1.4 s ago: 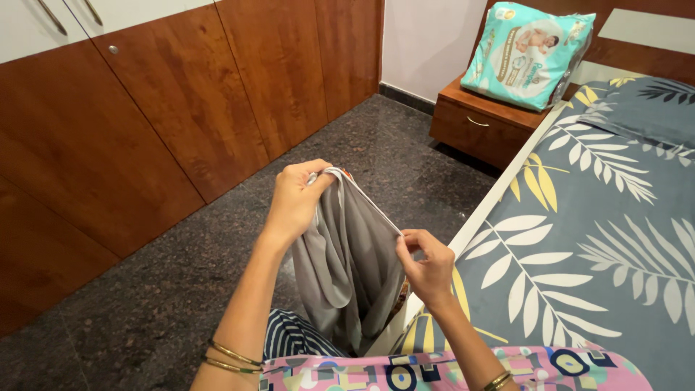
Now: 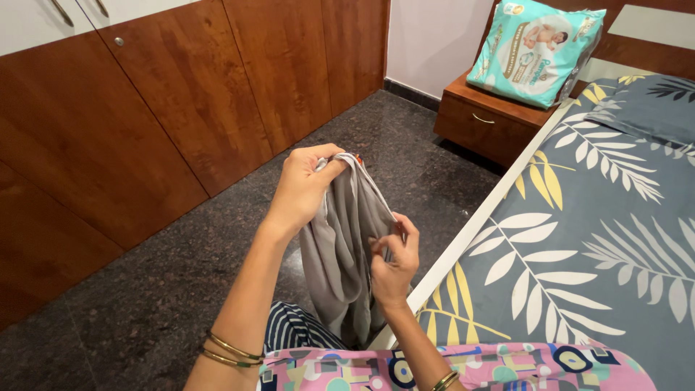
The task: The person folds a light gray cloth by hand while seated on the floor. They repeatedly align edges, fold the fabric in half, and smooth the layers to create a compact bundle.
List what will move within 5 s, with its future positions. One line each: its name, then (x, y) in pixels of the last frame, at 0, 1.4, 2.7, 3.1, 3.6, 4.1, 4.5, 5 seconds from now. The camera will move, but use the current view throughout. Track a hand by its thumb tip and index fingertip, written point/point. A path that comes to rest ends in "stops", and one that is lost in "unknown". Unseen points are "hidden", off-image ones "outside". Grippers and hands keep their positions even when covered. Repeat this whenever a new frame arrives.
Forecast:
light gray cloth: (341, 250) (355, 253) (351, 255) (350, 245) (370, 299) (346, 280) (380, 251) (393, 285)
left hand: (347, 160)/(354, 167) (345, 164)/(352, 166) (333, 169)/(338, 168) (289, 167)/(293, 167) (372, 259)/(378, 251) (326, 206)/(332, 214) (304, 218)/(302, 208) (366, 234)/(366, 225)
right hand: (374, 245)/(373, 243) (414, 237)/(420, 242) (408, 222)/(414, 216) (427, 192)/(419, 194) (376, 250)/(370, 253) (367, 296)/(372, 284) (515, 228)/(513, 204) (424, 319)/(427, 305)

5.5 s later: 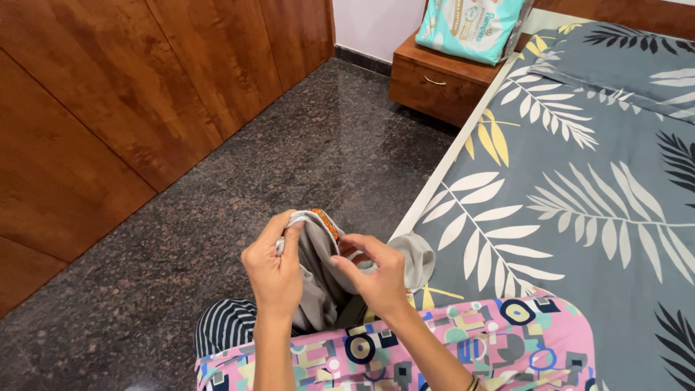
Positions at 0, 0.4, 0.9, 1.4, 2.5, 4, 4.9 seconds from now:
light gray cloth: (324, 272) (337, 270) (342, 261) (333, 263) (339, 264) (317, 269) (320, 279)
left hand: (297, 222)/(298, 213) (302, 228)/(304, 219) (321, 211)/(327, 206) (325, 217)/(331, 210) (314, 218)/(319, 211) (303, 215)/(310, 210) (315, 233)/(325, 226)
right hand: (339, 258)/(342, 241) (383, 236)/(382, 233) (355, 279)/(365, 254) (350, 260)/(363, 249) (393, 241)/(392, 227) (341, 266)/(341, 260) (347, 249)/(351, 233)

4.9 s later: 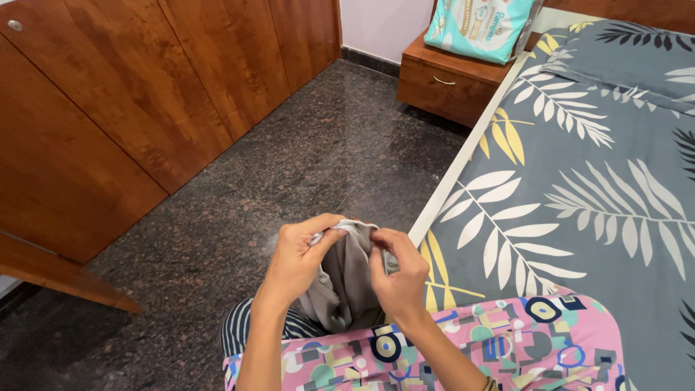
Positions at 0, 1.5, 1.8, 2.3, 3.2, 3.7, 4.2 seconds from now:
light gray cloth: (345, 277) (343, 277) (337, 275) (335, 272) (340, 265) (344, 270) (336, 264)
left hand: (341, 231)/(350, 224) (332, 230)/(339, 223) (329, 222)/(329, 213) (325, 227)/(327, 217) (310, 215)/(310, 205) (317, 219)/(318, 211) (315, 214)/(318, 205)
right hand: (371, 248)/(374, 232) (386, 248)/(388, 234) (370, 277)/(368, 264) (367, 260)/(364, 246) (389, 239)/(388, 234) (395, 223)/(406, 224) (358, 265)/(368, 245)

